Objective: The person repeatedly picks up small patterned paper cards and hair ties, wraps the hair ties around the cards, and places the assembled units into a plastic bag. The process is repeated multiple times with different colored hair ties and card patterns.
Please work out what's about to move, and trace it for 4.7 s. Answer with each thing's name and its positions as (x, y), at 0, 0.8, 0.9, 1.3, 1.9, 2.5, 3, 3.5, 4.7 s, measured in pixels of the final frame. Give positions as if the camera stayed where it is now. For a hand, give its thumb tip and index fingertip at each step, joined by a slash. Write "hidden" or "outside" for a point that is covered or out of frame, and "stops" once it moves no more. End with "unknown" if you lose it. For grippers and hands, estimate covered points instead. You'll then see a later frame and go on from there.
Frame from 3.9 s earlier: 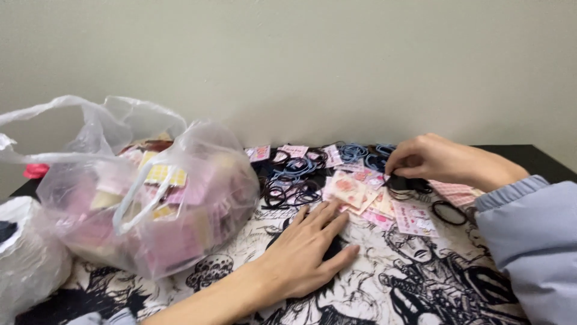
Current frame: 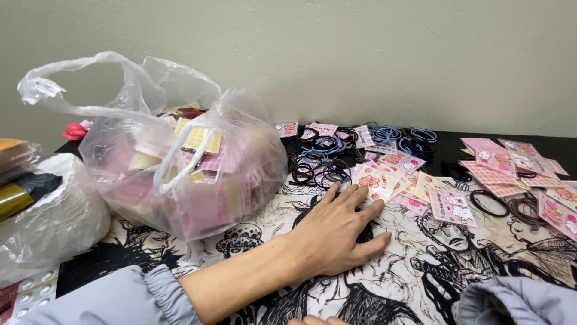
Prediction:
black smartphone: hidden hidden (311, 314) (356, 316) (351, 315) outside stops

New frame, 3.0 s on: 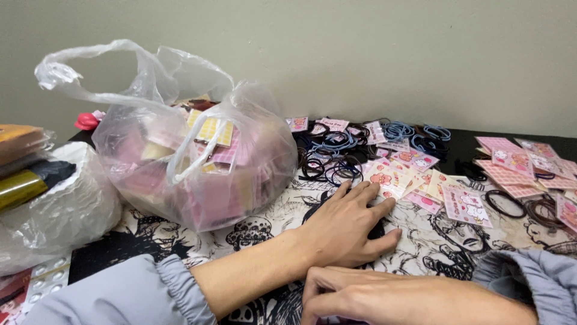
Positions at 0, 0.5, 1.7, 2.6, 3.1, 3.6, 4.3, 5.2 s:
yellow checkered card packet: (387, 178) (387, 178) (387, 178) (387, 178) (387, 178) (387, 178) (387, 178) (387, 191)
right hand: (347, 322)/outside outside outside outside outside/(298, 324) outside/(299, 324) outside (394, 206)/(368, 182)

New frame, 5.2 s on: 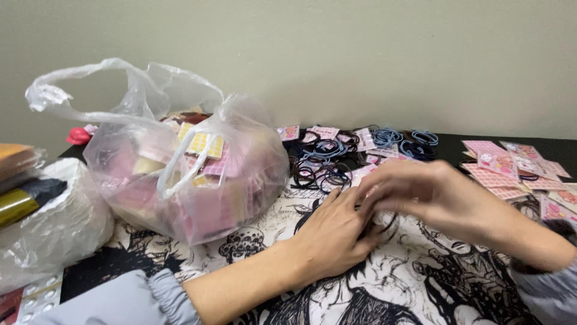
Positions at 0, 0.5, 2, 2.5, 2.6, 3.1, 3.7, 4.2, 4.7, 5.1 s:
yellow checkered card packet: (377, 197) (378, 203) (329, 194) (330, 199) (330, 201) (329, 211) (332, 207) (331, 205) (333, 202) (332, 199)
dark brown hair ties: (382, 219) (417, 161) (331, 200) (341, 214) (345, 216) (344, 221) (347, 215) (347, 215) (354, 210) (367, 198)
left hand: (383, 232)/(384, 200) (373, 211)/(372, 210) (335, 201)/(337, 200) (342, 202)/(349, 205) (341, 207)/(347, 215) (336, 216)/(331, 234) (337, 214)/(339, 229) (339, 211)/(346, 225) (344, 207)/(345, 224) (336, 192)/(328, 224)
right hand: (379, 212)/(354, 190) (439, 163)/(400, 137) (350, 223)/(342, 209) (348, 211)/(341, 192) (350, 206)/(343, 191) (346, 209)/(341, 195) (349, 204)/(341, 193) (349, 204)/(341, 194) (353, 196)/(348, 192) (365, 181)/(356, 180)

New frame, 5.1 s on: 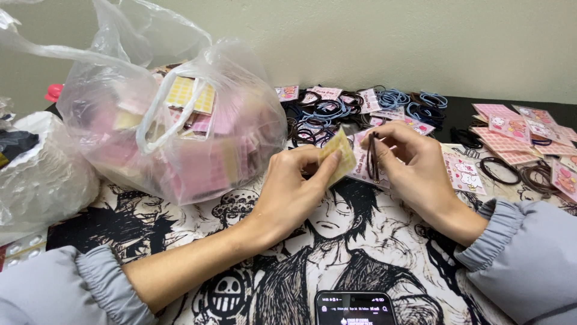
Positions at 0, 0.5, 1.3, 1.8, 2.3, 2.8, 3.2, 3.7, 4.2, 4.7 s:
yellow checkered card packet: (335, 157) (332, 148) (317, 160) (323, 163) (324, 165) (326, 166) (326, 166) (320, 159) (327, 165) (344, 152)
dark brown hair ties: (372, 158) (364, 161) (342, 201) (357, 173) (360, 173) (367, 169) (366, 168) (357, 158) (366, 164) (374, 148)
left hand: (340, 149)/(330, 184) (333, 150)/(353, 136) (344, 160)/(345, 161) (349, 169)/(353, 157) (348, 170)/(353, 156) (350, 171)/(354, 156) (350, 169)/(359, 157) (344, 158)/(343, 146) (356, 173)/(358, 150) (346, 160)/(345, 141)
right hand: (371, 139)/(362, 139) (364, 141)/(356, 144) (345, 191)/(343, 170) (352, 165)/(348, 151) (354, 158)/(357, 147) (358, 159)/(357, 147) (355, 161)/(355, 147) (369, 140)/(353, 140) (354, 161)/(341, 158) (364, 144)/(353, 142)

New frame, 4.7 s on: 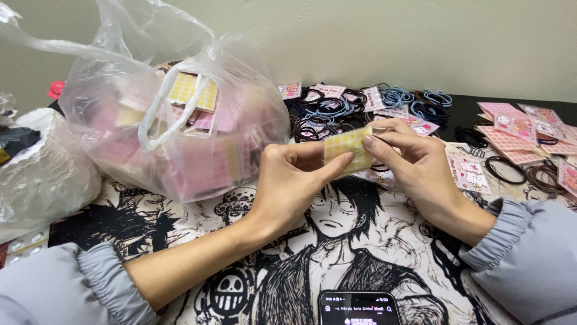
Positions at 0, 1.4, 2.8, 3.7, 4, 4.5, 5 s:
yellow checkered card packet: (348, 150) (347, 147) (342, 144) (338, 148) (342, 164) (327, 153) (333, 158)
left hand: (350, 158)/(349, 139) (343, 153)/(343, 139) (338, 142)/(342, 135) (349, 160)/(337, 125) (353, 154)/(355, 152) (336, 142)/(340, 147) (342, 146)/(343, 153)
right hand: (368, 143)/(357, 140) (363, 151)/(356, 168) (354, 161)/(344, 142) (371, 144)/(377, 108) (367, 153)/(354, 139) (374, 144)/(359, 141) outside/(289, 274)

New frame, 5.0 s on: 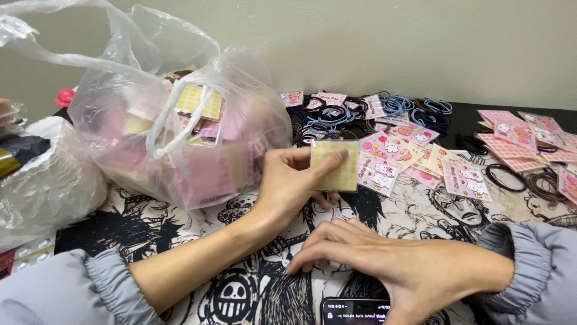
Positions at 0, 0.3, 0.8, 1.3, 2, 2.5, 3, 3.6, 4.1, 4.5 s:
yellow checkered card packet: (334, 166) (336, 166) (354, 184) (355, 187) (354, 187) (356, 185) (342, 165) (337, 169) (334, 173) (332, 172)
left hand: (344, 154)/(344, 161) (345, 156)/(346, 159) (365, 183)/(361, 177) (369, 188)/(367, 182) (366, 189)/(364, 182) (364, 192)/(361, 184) (358, 166)/(351, 152) (352, 158)/(346, 148) (356, 161)/(347, 153) (353, 162)/(345, 155)
right hand: outside/(292, 280) (343, 321)/(298, 274) (404, 127)/(384, 141) (370, 155)/(360, 166) (363, 164)/(352, 163) (358, 170)/(351, 162) (365, 161)/(359, 154) (366, 158)/(359, 155) (362, 161)/(356, 160) (369, 152)/(361, 151)

